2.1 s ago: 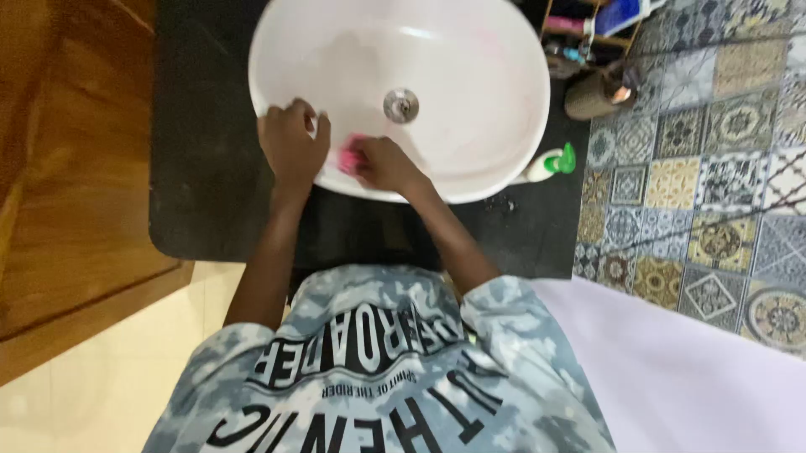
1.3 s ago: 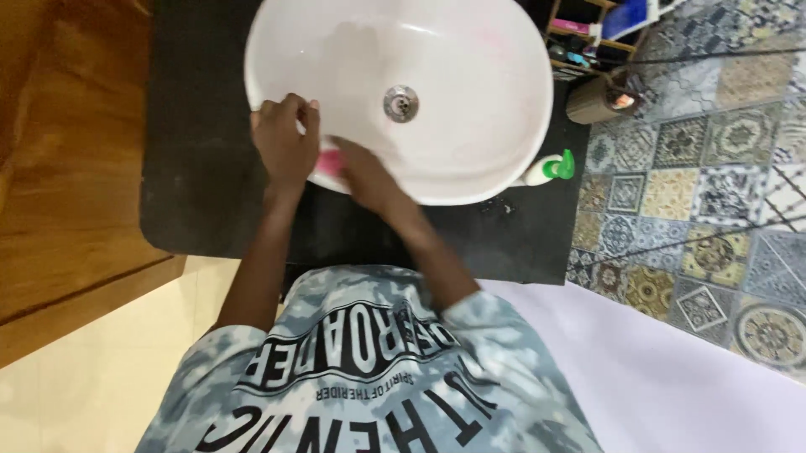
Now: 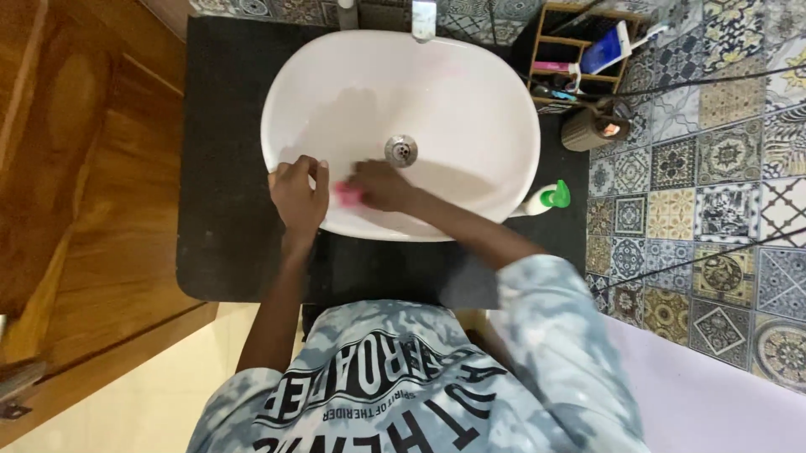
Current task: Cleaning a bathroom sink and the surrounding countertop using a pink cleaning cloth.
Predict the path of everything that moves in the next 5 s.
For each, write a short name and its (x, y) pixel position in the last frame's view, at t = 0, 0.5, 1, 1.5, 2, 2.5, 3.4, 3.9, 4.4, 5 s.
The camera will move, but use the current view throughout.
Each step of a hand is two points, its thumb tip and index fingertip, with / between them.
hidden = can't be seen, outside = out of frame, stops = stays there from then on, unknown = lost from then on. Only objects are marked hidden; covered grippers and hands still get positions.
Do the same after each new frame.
pink cleaning cloth: (349, 193) (412, 63) (405, 199) (456, 64) (290, 117) (352, 49) (507, 174) (505, 196) (466, 216) (325, 202)
left hand: (324, 162)/(319, 171) (326, 161)/(319, 173) (332, 172)/(323, 179) (327, 166)/(320, 171) (330, 165)/(324, 172) (325, 169)/(319, 181) (326, 176)/(322, 183) (325, 178)/(321, 184) (323, 177)/(317, 183) (255, 203)/(259, 204)
right hand: (351, 197)/(346, 197) (399, 84)/(399, 63) (408, 201)/(400, 201) (459, 66)/(472, 37) (304, 117)/(282, 104) (351, 41)/(344, 29) (520, 169)/(541, 168) (499, 197)/(526, 209) (465, 225)/(476, 243) (318, 210)/(343, 214)

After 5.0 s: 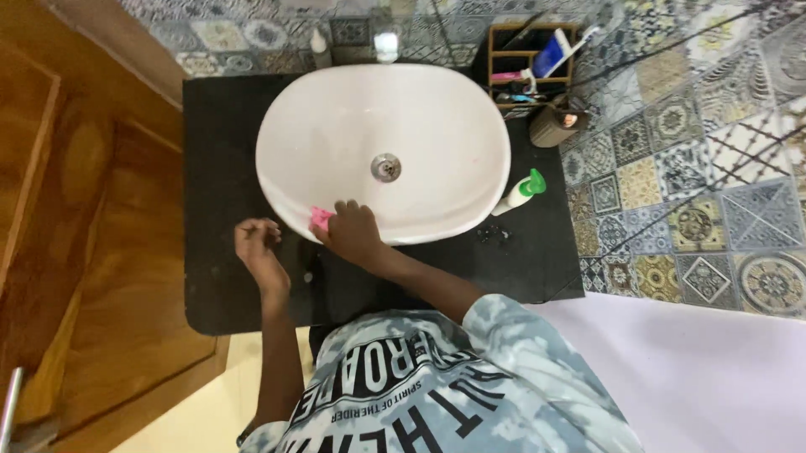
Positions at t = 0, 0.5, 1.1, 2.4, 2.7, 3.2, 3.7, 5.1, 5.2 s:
pink cleaning cloth: (321, 220) (313, 233) (265, 162) (389, 195) (388, 195) (397, 203) (392, 201) (388, 185) (385, 180)
left hand: (258, 225)/(261, 227) (275, 262)/(269, 267) (255, 278)/(236, 280) (262, 268)/(231, 274) (312, 230)/(298, 220) (389, 216)/(382, 207) (379, 208)/(373, 202) (354, 174)/(356, 178) (358, 179)/(357, 180)
right hand: (316, 227)/(339, 230) (326, 252)/(319, 231) (254, 160)/(260, 137) (399, 185)/(388, 178) (416, 178)/(389, 185) (406, 202)/(408, 200) (408, 197)/(403, 201) (423, 185)/(426, 180) (420, 177)/(423, 180)

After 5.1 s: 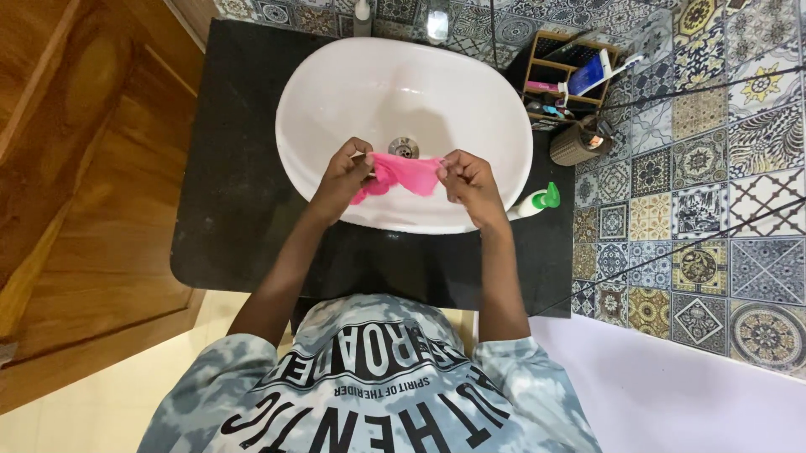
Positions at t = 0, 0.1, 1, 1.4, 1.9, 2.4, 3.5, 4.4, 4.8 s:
pink cleaning cloth: (405, 172) (403, 167) (357, 190) (362, 190) (372, 183) (374, 150) (390, 161) (398, 181) (386, 177)
left hand: (373, 155)/(374, 159) (376, 161)/(375, 162) (335, 205)/(325, 203) (337, 179)/(332, 173) (374, 188)/(359, 153) (368, 162)/(361, 126) (379, 180)/(380, 156) (388, 200)/(389, 159) (381, 194)/(377, 163)
right hand: (440, 178)/(445, 173) (438, 169)/(441, 173) (384, 212)/(380, 208) (367, 172)/(380, 181) (374, 161)/(370, 162) (392, 169)/(392, 146) (400, 172)/(417, 135) (414, 166)/(404, 173) (410, 174)/(402, 165)

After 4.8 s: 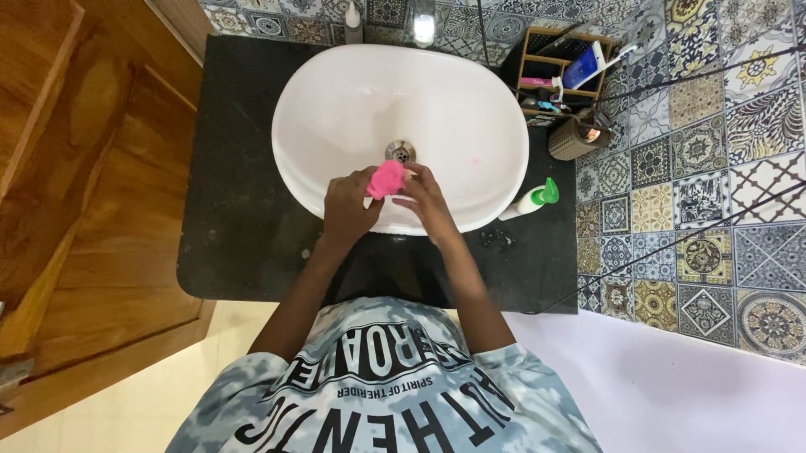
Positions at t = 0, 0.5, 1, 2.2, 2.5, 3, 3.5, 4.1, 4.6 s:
pink cleaning cloth: (385, 180) (424, 169) (438, 144) (369, 201) (461, 121) (328, 185) (302, 176) (292, 179) (282, 157)
left hand: (380, 198)/(375, 167) (380, 194)/(363, 161) (327, 153)/(283, 116) (270, 141)/(260, 125) (274, 143)/(270, 129) (284, 179)/(278, 163) (301, 203)/(284, 195) (279, 218)/(266, 213) (247, 237)/(222, 242)
right hand: (408, 176)/(401, 168) (428, 177)/(436, 155) (447, 164)/(436, 137) (377, 207)/(368, 200) (468, 123)/(470, 110) (337, 193)/(324, 178) (313, 181)/(296, 166) (304, 182)/(293, 169) (291, 156)/(288, 148)

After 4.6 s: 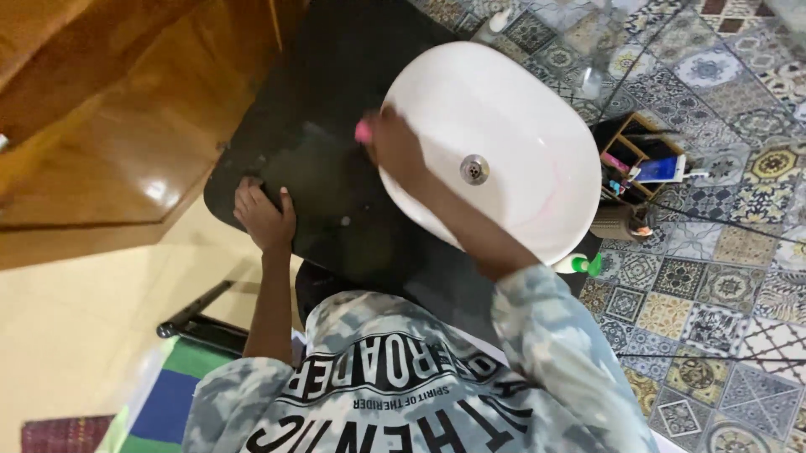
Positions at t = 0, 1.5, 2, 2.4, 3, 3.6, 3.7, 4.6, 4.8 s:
pink cleaning cloth: (364, 131) (398, 215) (497, 248) (494, 239) stops
left hand: (284, 187)/(257, 181) (273, 190)/(262, 186) (313, 188)/(307, 174) (390, 177)/(367, 143) (382, 166)/(368, 153) (382, 165)/(369, 153) (380, 164)/(366, 152) (385, 165)/(373, 153) (385, 164)/(374, 152)
right hand: (373, 134)/(375, 125) (404, 229)/(397, 211) (493, 255)/(498, 240) (491, 248)/(497, 230) stops

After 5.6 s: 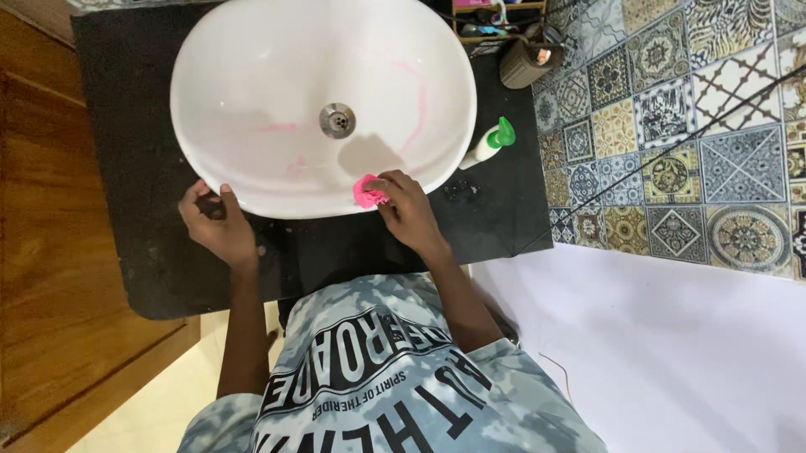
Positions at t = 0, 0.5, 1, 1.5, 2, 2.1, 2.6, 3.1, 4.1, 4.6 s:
pink cleaning cloth: (369, 191) (451, 167) (452, 161) (465, 142) (368, 204) (375, 205) (418, 88) (211, 120) (238, 55) (365, 162)
left hand: (224, 186)/(207, 184) (223, 189)/(206, 184) (224, 189)/(200, 175) (253, 168)/(235, 148) (276, 164)/(262, 154) (276, 161)/(262, 152) (269, 161)/(260, 157) (250, 162)/(232, 145) (248, 159)/(182, 136) (247, 160)/(185, 134)
right hand: (380, 205)/(367, 186) (453, 180)/(454, 159) (453, 168)/(461, 152) (466, 154)/(473, 137) (374, 215)/(372, 193) (384, 217)/(378, 194) (435, 88)/(430, 70) (218, 137)/(216, 117) (262, 38)/(249, 24) (368, 166)/(348, 156)

